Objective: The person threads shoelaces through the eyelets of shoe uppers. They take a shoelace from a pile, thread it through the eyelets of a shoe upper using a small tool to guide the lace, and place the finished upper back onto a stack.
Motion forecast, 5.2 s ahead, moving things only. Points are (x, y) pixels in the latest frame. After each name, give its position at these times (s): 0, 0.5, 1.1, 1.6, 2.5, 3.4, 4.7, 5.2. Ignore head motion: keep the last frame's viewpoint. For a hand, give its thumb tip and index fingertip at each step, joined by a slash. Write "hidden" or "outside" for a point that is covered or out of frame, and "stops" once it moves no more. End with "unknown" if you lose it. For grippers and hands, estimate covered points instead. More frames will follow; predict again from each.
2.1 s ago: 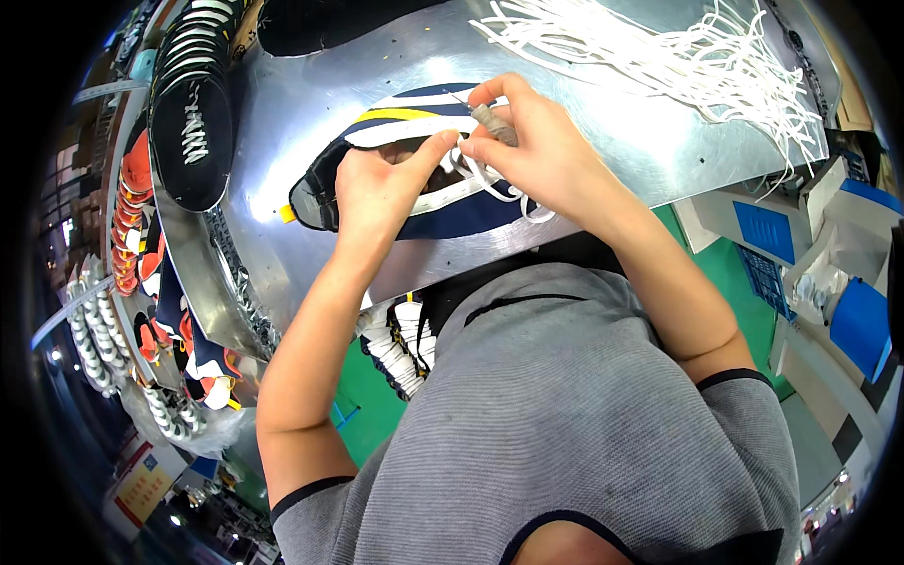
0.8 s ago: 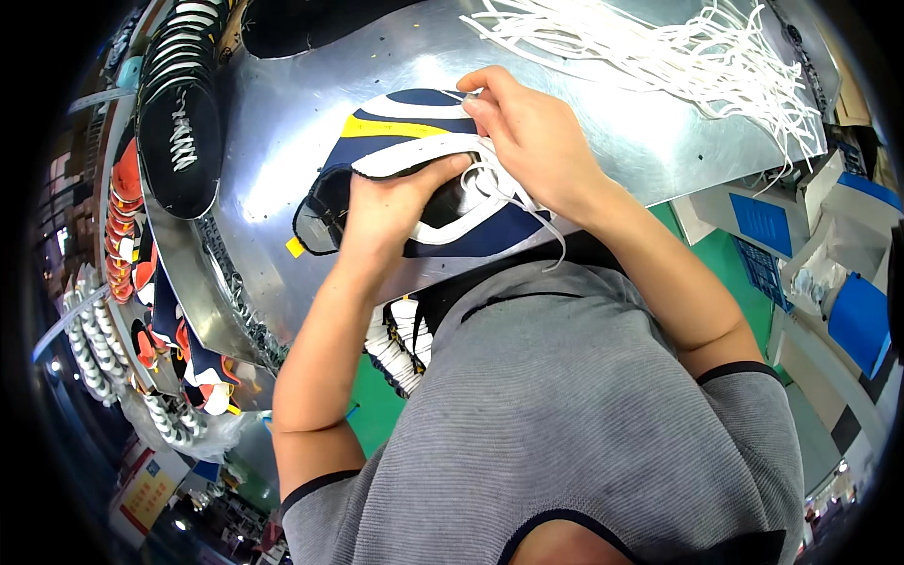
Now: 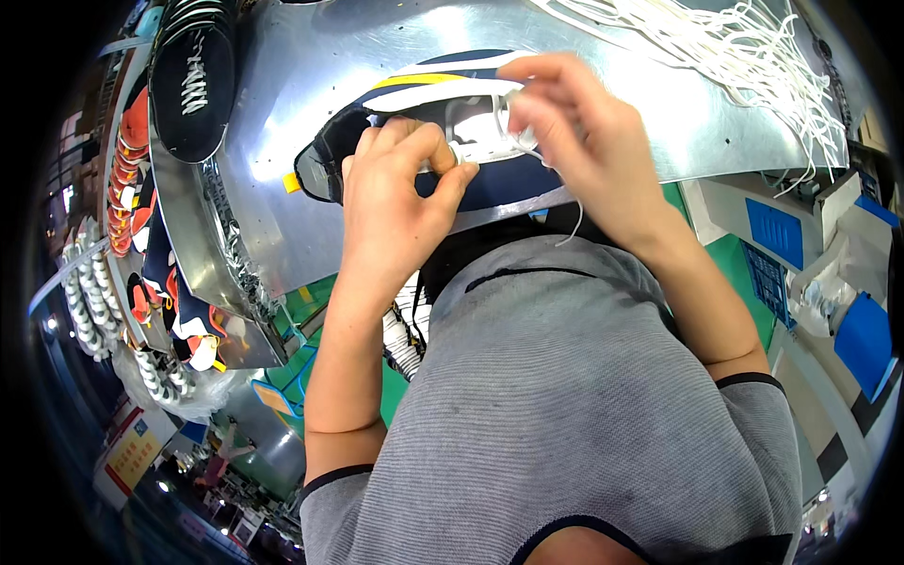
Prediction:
navy, white and yellow shoe upper: (445, 127) (452, 130) (444, 120) (441, 118) (461, 127) (450, 101) (454, 113) (457, 111)
white shoelace: (506, 127) (506, 127) (481, 109) (472, 108) (491, 111) (484, 111) (492, 114) (492, 105)
small lacing awl: (528, 93) (534, 136) (518, 155) (511, 155) (511, 161) (519, 113) (549, 118) (526, 147)
left hand: (467, 172)/(440, 174) (467, 170)/(431, 128) (446, 177)/(460, 160) (452, 158)/(417, 126) (464, 174)/(430, 145) (462, 194)/(476, 163) (465, 153)/(459, 124) (483, 147)/(456, 132)
right hand: (522, 102)/(508, 71) (513, 142)/(516, 112) (506, 157)/(513, 138) (502, 157)/(512, 149) (501, 160)/(511, 153) (498, 117)/(503, 146) (515, 99)/(486, 139) (520, 135)/(520, 142)

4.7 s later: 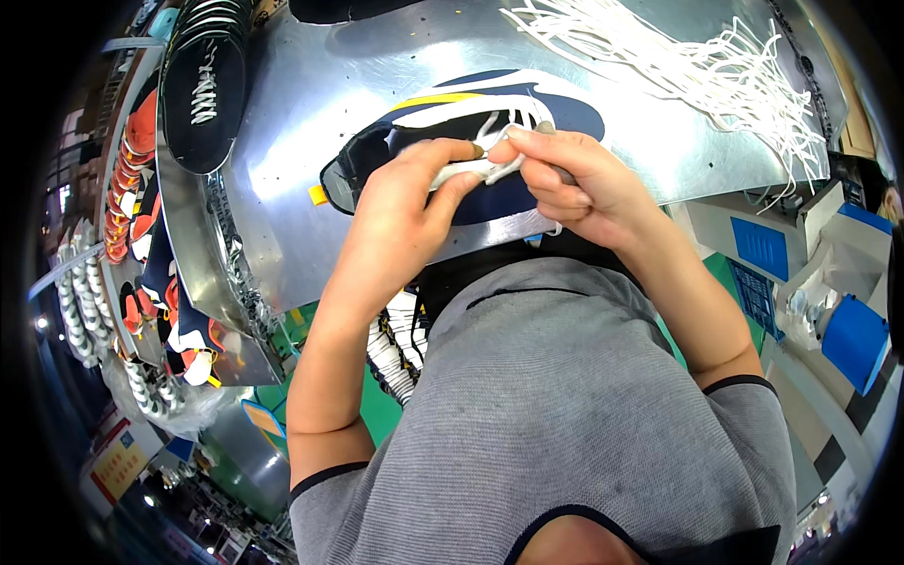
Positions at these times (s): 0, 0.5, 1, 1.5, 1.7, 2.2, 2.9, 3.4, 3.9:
navy, white and yellow shoe upper: (463, 141) (465, 139) (458, 141) (454, 163) (454, 163) (443, 175) (444, 175) (447, 170) (452, 171)
white shoelace: (501, 144) (502, 136) (498, 147) (500, 203) (506, 213) (501, 183) (516, 171) (500, 180) (513, 174)
small lacing awl: (551, 148) (529, 174) (510, 171) (492, 167) (507, 162) (497, 109) (517, 122) (501, 148) (531, 138)
left hand: (473, 179)/(467, 151) (488, 173)/(464, 159) (500, 191)/(487, 174) (491, 219)/(484, 214) (492, 220)/(479, 211) (474, 171)/(423, 132) (476, 152)/(429, 134) (466, 163)/(422, 140) (469, 170)/(433, 144)
right hand: (521, 131)/(494, 166) (525, 164)/(523, 170) (512, 176)/(521, 181) (506, 188)/(491, 164) (487, 174)/(477, 155) (465, 132)/(468, 134) (506, 127)/(514, 117) (495, 159)/(500, 140) (527, 148)/(524, 126)

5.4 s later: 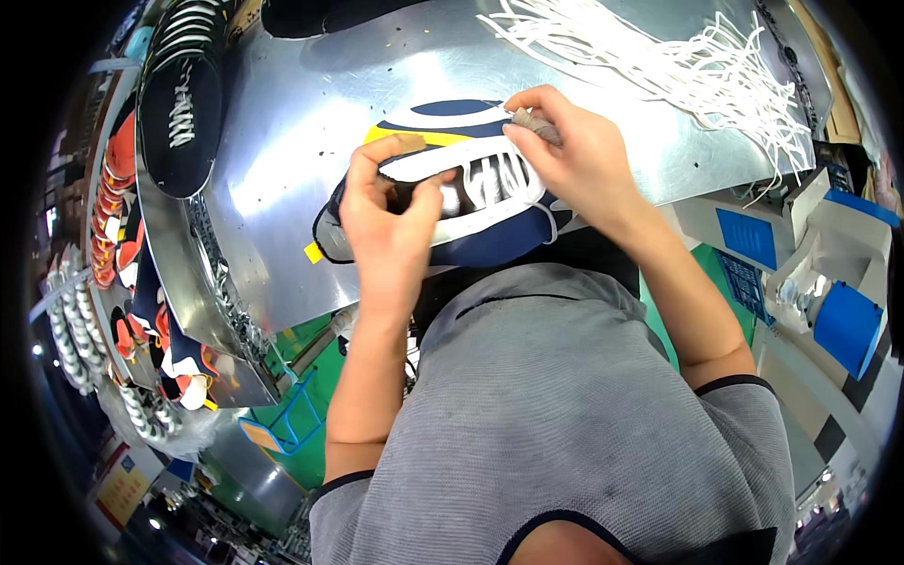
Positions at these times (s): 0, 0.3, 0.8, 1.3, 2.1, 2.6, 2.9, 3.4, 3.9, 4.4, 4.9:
navy, white and yellow shoe upper: (455, 181) (462, 174) (429, 98) (431, 119) (440, 134) (435, 139) (435, 151) (421, 169) (443, 164) (449, 175) (447, 176)
white shoelace: (494, 179) (494, 179) (484, 143) (487, 150) (477, 121) (466, 131) (475, 146) (471, 199) (479, 188) (488, 174) (492, 164)
small lacing awl: (534, 126) (560, 131) (555, 291) (537, 271) (529, 155) (499, 169) (553, 181) (473, 158) (520, 129) (578, 96) (528, 79)
left hand: (429, 180)/(411, 145) (440, 226)/(397, 170) (442, 146)/(423, 136) (450, 166)/(440, 139) (475, 166)/(443, 156) (480, 183)/(456, 174) (461, 197)/(447, 191) (451, 210)/(446, 205) (474, 206)/(462, 199) (463, 204)/(449, 158) (466, 178)/(438, 121)
right hand: (515, 129)/(519, 113) (529, 147)/(543, 136) (547, 285)/(547, 274) (508, 282)/(510, 274) (517, 147)/(530, 135) (499, 168)/(510, 165) (543, 178)/(553, 164) (475, 180)/(471, 165) unknown

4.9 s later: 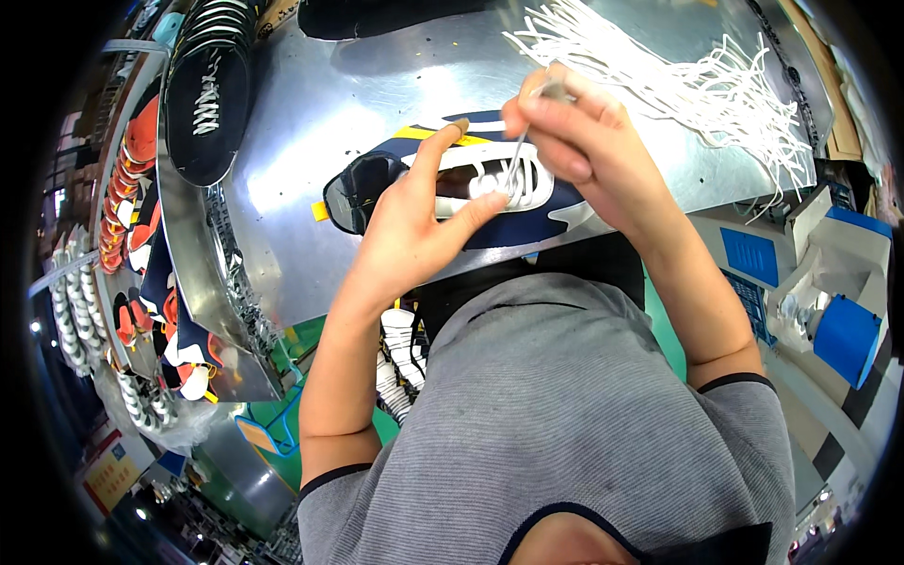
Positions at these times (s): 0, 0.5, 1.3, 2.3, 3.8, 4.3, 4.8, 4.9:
navy, white and yellow shoe upper: (469, 181) (471, 178) (463, 177) (465, 167) (466, 158) (466, 147) (471, 181) (466, 183)
white shoelace: (511, 172) (513, 190) (504, 216) (484, 163) (501, 147) (494, 133) (506, 168) (500, 176)
small lacing awl: (551, 93) (541, 189) (508, 182) (522, 196) (527, 170) (527, 139) (527, 110) (519, 120)
left hand: (487, 184)/(462, 129) (490, 165)/(472, 140) (490, 196)/(487, 161) (474, 183)/(459, 136) (479, 194)/(453, 177) (494, 204)/(481, 184) (459, 199)/(479, 200) (466, 214)/(480, 207)
right hand: (534, 107)/(521, 109) (513, 200)/(516, 209) (517, 194)/(521, 179) (506, 194)/(492, 170) (517, 185)/(519, 173) (496, 180)/(507, 182) (504, 117)/(505, 104) (497, 125)/(502, 115)

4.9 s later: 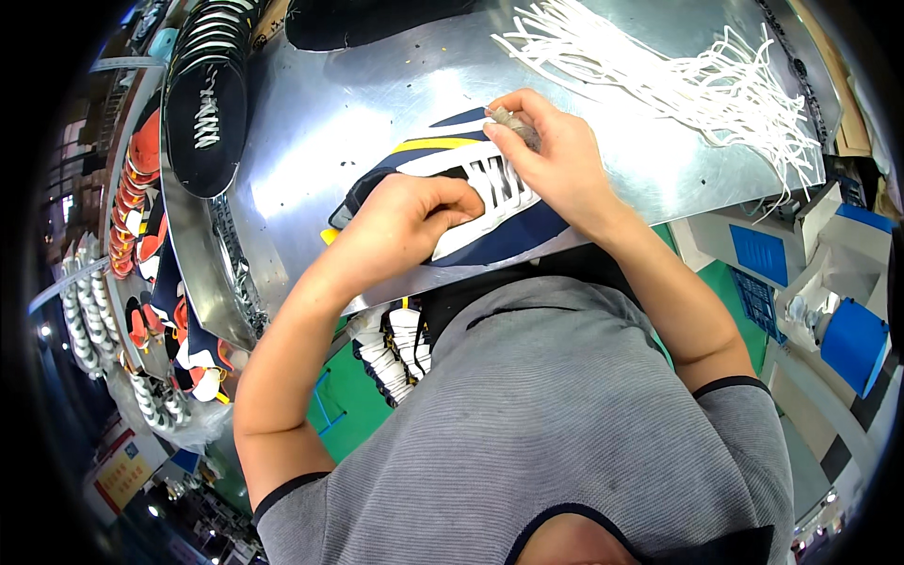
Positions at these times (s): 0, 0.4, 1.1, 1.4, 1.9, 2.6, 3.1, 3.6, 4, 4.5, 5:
navy, white and yellow shoe upper: (463, 188) (445, 192) (421, 194) (197, 219) (203, 137) stops
white shoelace: (497, 181) (488, 187) (488, 187) (343, 146) (202, 129) stops
small lacing awl: (514, 124) (498, 140) (495, 116) (525, 74) (579, 56) (565, 186) (476, 140) (492, 144) (474, 170) (504, 138) (530, 111)
navy, white and yellow shoe upper: (367, 20) (367, 20) (367, 20) (367, 20) (367, 20) (378, 172) (390, 202) (403, 165) (403, 173) (403, 229) (403, 194)
white shoelace: hidden hidden hidden hidden hidden (533, 232) (471, 208) (477, 198) (464, 195) (492, 229) (461, 223)
left hand: (462, 221)/(476, 212) (445, 195)/(426, 139) (406, 264)/(391, 236) (207, 226)/(213, 191) (255, 77)/(226, 81) (507, 188)/(500, 126) (388, 135)/(404, 182) (420, 146)/(453, 138) (428, 159)/(447, 153) (453, 202)/(446, 167) (422, 184)/(412, 159)
right hand: (492, 130)/(498, 119) (467, 156)/(468, 146) (472, 127)/(467, 126) (487, 83)/(497, 69) (544, 59)/(551, 58) (542, 198)/(533, 214) (442, 148)/(443, 157) (452, 150)/(455, 171) (466, 173)/(471, 168) (464, 177)/(477, 167) (480, 140)/(496, 108)

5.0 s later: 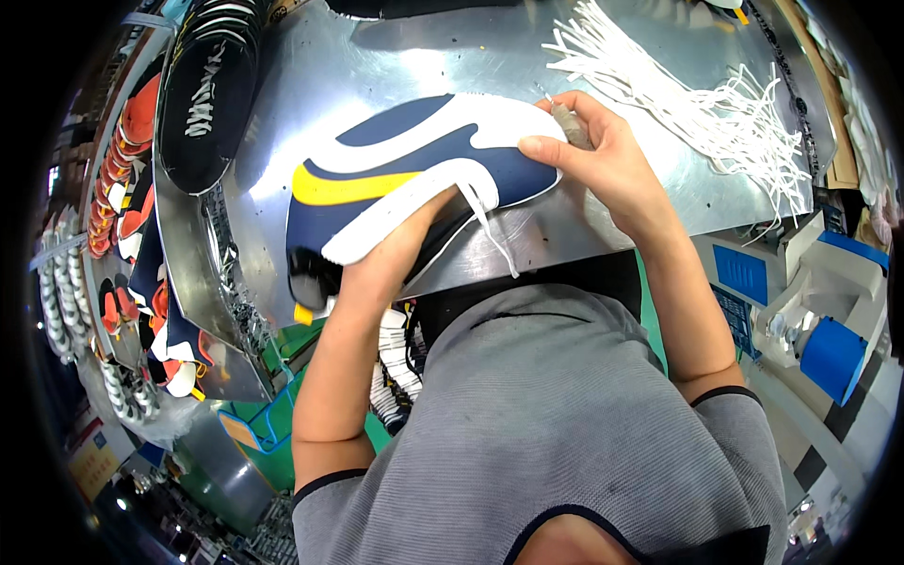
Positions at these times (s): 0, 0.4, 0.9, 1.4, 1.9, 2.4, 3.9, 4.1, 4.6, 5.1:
small lacing awl: (568, 124) (587, 122) (553, 172) (625, 298) (527, 114) (556, 197) (606, 145) (596, 146) (595, 140) (650, 140)
navy, white and yellow shoe upper: (421, 191) (413, 170) (429, 81) (450, 84) (456, 170) (468, 163) (443, 169) (442, 172) (459, 169) (490, 164)
white shoelace: (487, 226) (487, 225) (502, 168) (564, 215) (503, 170) (510, 142) (521, 262) (512, 264) (507, 235) (317, 185)
left hand: (451, 182)/(440, 155) (445, 207)/(429, 190) (464, 132)/(454, 108) (434, 130)/(417, 95) (486, 180)/(473, 165) (489, 155)/(476, 156) (485, 197)/(482, 207) (494, 208)/(491, 214) (472, 168)/(472, 166) (146, 275)/(146, 275)
right hand: (519, 145)/(530, 116) (545, 111)/(551, 99) (497, 182)/(497, 183) (594, 308)/(590, 298) (501, 131)/(495, 104) (538, 195)/(545, 185) (548, 168)/(581, 137) (543, 167)/(576, 143) (557, 150)/(572, 138) (610, 136)/(622, 135)

